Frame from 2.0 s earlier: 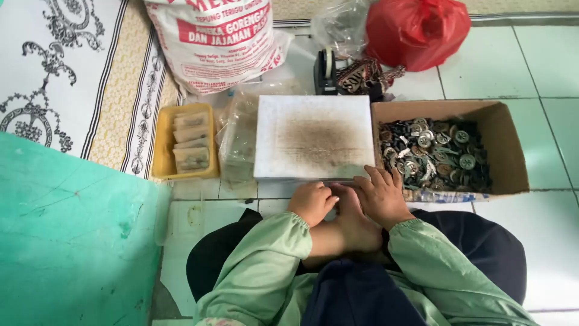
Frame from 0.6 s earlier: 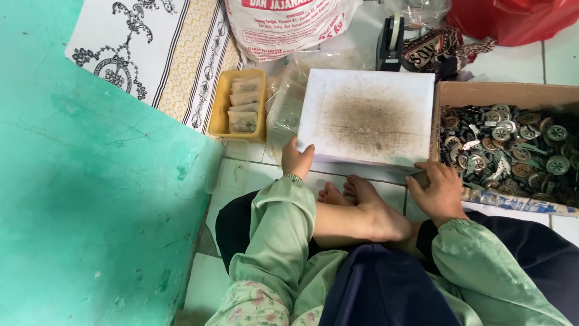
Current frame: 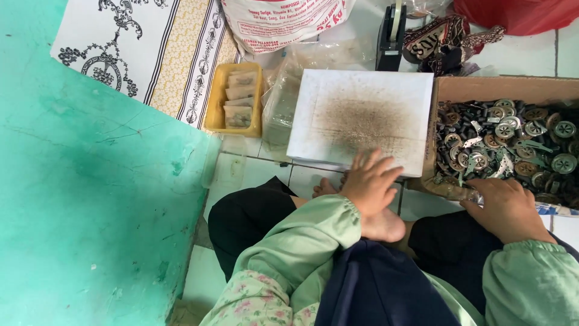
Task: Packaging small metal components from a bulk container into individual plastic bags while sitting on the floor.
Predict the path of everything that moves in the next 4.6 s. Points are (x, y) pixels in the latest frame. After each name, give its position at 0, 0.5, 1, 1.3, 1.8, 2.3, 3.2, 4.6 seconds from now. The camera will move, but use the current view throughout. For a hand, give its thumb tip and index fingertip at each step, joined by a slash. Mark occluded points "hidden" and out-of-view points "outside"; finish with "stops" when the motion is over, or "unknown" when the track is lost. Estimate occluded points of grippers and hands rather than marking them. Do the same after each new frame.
small black cylindrical piece: hidden hidden hidden hidden (444, 148) (391, 125) (386, 126) (386, 126)
left hand: (397, 189)/(403, 169) (426, 188)/(433, 181) (429, 192)/(432, 183) (437, 193)/(434, 180) (431, 172)/(439, 166) (375, 136)/(381, 122) (424, 160)/(427, 150) (430, 163)/(432, 161)
right hand: (465, 202)/(471, 181) (469, 204)/(468, 192) (488, 161)/(482, 155) (462, 147)/(460, 143) (452, 149)/(449, 142) (394, 130)/(396, 122) (448, 149)/(443, 140) (503, 158)/(499, 155)

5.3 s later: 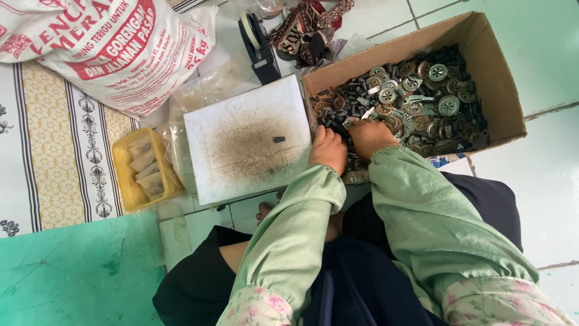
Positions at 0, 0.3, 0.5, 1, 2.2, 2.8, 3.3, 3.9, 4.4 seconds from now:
small black cylindrical piece: hidden hidden (318, 152) (277, 145) (269, 148) stops
left hand: (335, 153)/(335, 152) (334, 150)/(337, 141) (292, 178)/(293, 164) (264, 168)/(261, 149) (347, 154)/(348, 151) (346, 156)/(349, 151) (346, 142)/(353, 133) (353, 145)/(349, 142) (339, 158)/(335, 153)
right hand: (360, 138)/(359, 140) (346, 142)/(347, 134) (314, 161)/(316, 150) (274, 150)/(276, 143) (404, 121)/(397, 114) (382, 120)/(380, 118) (358, 133)/(360, 125) (372, 129)/(369, 126) (349, 152)/(345, 146)

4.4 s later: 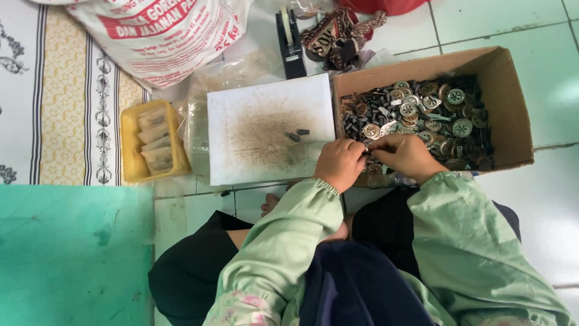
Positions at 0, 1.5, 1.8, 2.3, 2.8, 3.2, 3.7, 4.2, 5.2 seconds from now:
small black cylindrical piece: (366, 151) (294, 146) stops
left hand: (364, 157)/(360, 152) (373, 163)/(377, 159) (378, 161)/(377, 161) (372, 158)/(371, 162) (366, 154)/(371, 154) (364, 159)/(365, 159) (367, 157)/(370, 153) stops
right hand: (375, 153)/(370, 147) (419, 145)/(413, 140) (405, 141)/(399, 138) (402, 141)/(406, 143) (392, 139)/(387, 141) (396, 137)/(386, 136) (388, 139)/(388, 137) (394, 136)/(393, 135) (389, 143)/(395, 145)

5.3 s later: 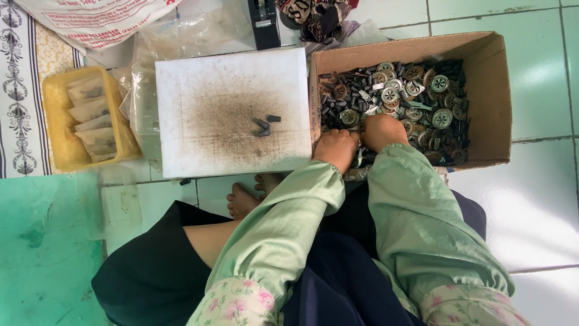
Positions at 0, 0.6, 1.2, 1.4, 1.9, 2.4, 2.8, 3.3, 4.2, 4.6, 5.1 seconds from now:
small black cylindrical piece: hidden (278, 157) (260, 140) (257, 143) stops
small black cylindrical piece: hidden hidden hidden hidden hidden hidden hidden hidden (326, 162) (257, 155) (248, 131)
left hand: (343, 146)/(347, 143) (280, 162)/(276, 153) (257, 147)/(254, 139) (255, 148)/(251, 139) (351, 161)/(343, 161) (339, 138)/(341, 139) (340, 138)/(342, 139) (356, 130)/(364, 119) (321, 165)/(324, 159) (250, 160)/(249, 154) (243, 132)/(239, 129)
right hand: (367, 134)/(371, 134) (303, 150)/(303, 146) (275, 138)/(273, 134) (274, 140)/(272, 135) (386, 137)/(380, 131) (377, 122)/(374, 123) (376, 120)/(374, 123) (380, 121)/(378, 120) (350, 154)/(347, 152) (311, 155)/(310, 152) (257, 128)/(260, 125)

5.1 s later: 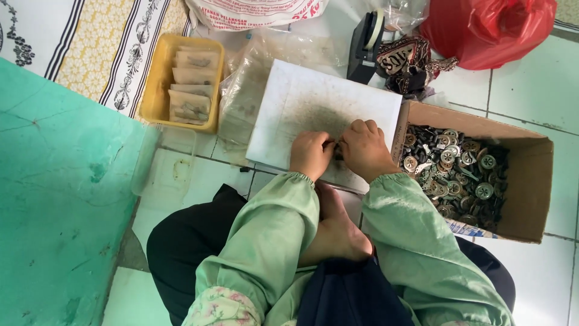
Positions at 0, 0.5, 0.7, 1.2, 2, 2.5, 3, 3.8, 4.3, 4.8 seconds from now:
left hand: (332, 143)/(328, 139) (333, 140)/(331, 138) (345, 149)/(345, 144) (417, 196)/(416, 193) (403, 182)/(409, 181) (406, 185)/(409, 184) (403, 185)/(408, 183) (400, 187)/(400, 188) (400, 186)/(399, 188) (415, 186)/(421, 185)
right hand: (344, 144)/(347, 142) (358, 141)/(358, 140) (407, 166)/(406, 160) (446, 187)/(439, 182) (418, 183)/(416, 181) (425, 188)/(424, 186) (429, 181)/(427, 179) (436, 172)/(432, 169) (419, 175)/(426, 173) (427, 171)/(427, 171)

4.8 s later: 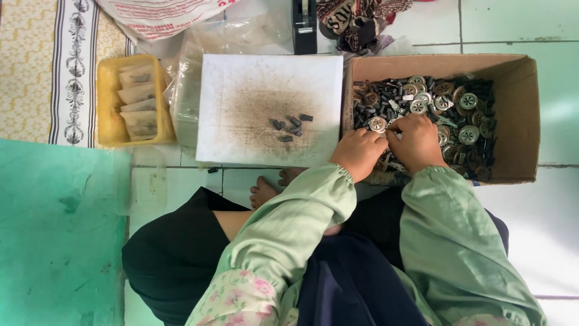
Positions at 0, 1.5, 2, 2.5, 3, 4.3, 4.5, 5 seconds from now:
small black cylindrical piece: hidden hidden hidden hidden hidden hidden (332, 160) (301, 146)
left hand: (371, 150)/(377, 148) (263, 142)/(267, 134) (337, 168)/(340, 162) (374, 157)/(371, 160) (392, 154)/(385, 155) (346, 182)/(351, 171) (293, 191)/(293, 178) (277, 170)/(281, 154)
right hand: (389, 130)/(391, 130) (300, 133)/(298, 130) (414, 146)/(412, 140) (422, 139)/(418, 135) (395, 158)/(394, 149) (370, 155)/(377, 146) (332, 166)/(328, 156) (306, 153)/(307, 142)

